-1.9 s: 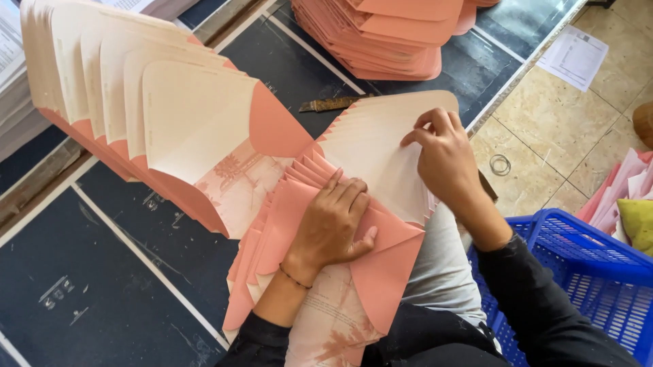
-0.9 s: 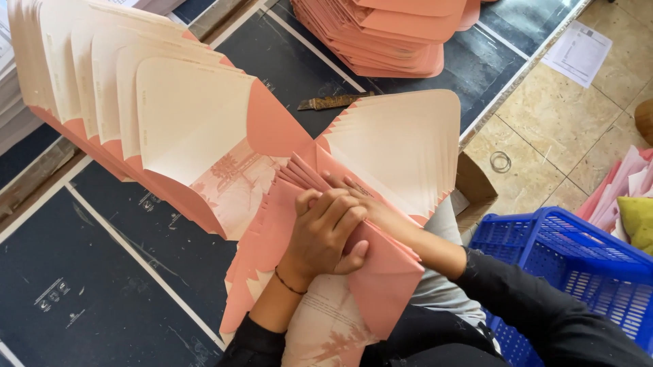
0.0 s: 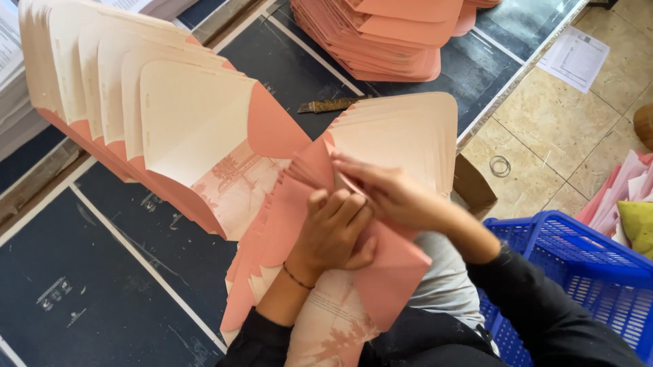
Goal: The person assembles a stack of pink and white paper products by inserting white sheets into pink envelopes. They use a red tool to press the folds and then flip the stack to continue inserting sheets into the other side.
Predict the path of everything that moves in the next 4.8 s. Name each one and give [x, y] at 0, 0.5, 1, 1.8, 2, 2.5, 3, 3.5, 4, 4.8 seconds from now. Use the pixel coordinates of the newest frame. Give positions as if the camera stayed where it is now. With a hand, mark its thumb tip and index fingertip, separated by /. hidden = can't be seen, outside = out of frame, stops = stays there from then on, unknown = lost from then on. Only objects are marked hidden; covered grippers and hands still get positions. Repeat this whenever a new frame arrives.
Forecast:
bunch of pink envelopes: [337, 240] [340, 240] [341, 236] [339, 235] [341, 233] stops
left hand: [376, 240]/[369, 211] [386, 231]/[380, 201] [390, 218]/[382, 193] [391, 213]/[381, 189] [388, 214]/[382, 187] [383, 208]/[382, 191] [378, 226]/[377, 204] [396, 208]/[388, 184] [393, 224]/[376, 207] [403, 207]/[392, 182]
right hand: [362, 185]/[336, 166] [408, 157]/[395, 139] [406, 146]/[391, 145] [413, 141]/[400, 127] [440, 130]/[418, 130] [404, 149]/[383, 146] [353, 189]/[330, 180] [441, 127]/[421, 122] [367, 174]/[343, 157] [445, 130]/[434, 119]

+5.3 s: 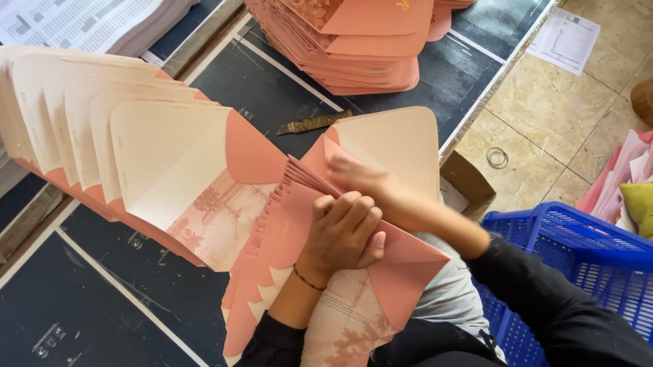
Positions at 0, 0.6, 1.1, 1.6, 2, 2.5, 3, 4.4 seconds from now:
left hand: [383, 236]/[374, 218] [381, 205]/[381, 194] [383, 192]/[383, 181] [366, 180]/[358, 197] [386, 195]/[383, 182] [391, 194]/[383, 176] [393, 189]/[378, 184] [402, 193]/[391, 187]
right hand: [357, 187]/[330, 177] [371, 165]/[350, 148] [420, 116]/[420, 136] [403, 141]/[403, 153] [419, 130]/[407, 122] [433, 122]/[413, 112] [395, 145]/[374, 135] [423, 130]/[399, 124]

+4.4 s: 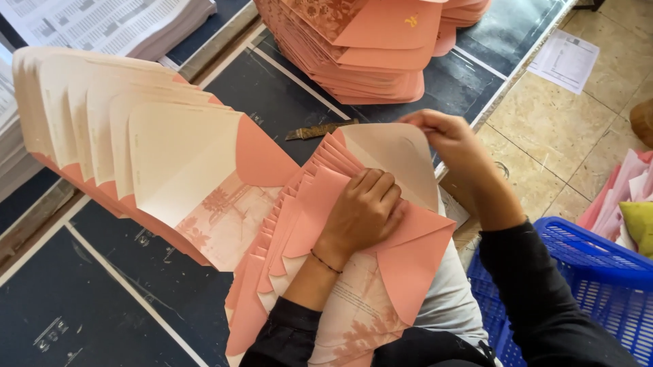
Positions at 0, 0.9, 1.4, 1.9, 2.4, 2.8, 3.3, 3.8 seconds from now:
bunch of pink envelopes: [341, 249] [343, 257] [348, 301] [334, 347] [286, 252] [118, 359] outside outside
left hand: [405, 201]/[394, 196] [406, 242]/[402, 219] [427, 297]/[440, 264] outside outside outside outside outside
right hand: [426, 142]/[403, 135] [383, 188]/[382, 166] [418, 218]/[400, 203] [359, 343]/[340, 256] [369, 264]/[360, 227] [275, 346]/[269, 326] outside/[165, 340] outside/[191, 331]

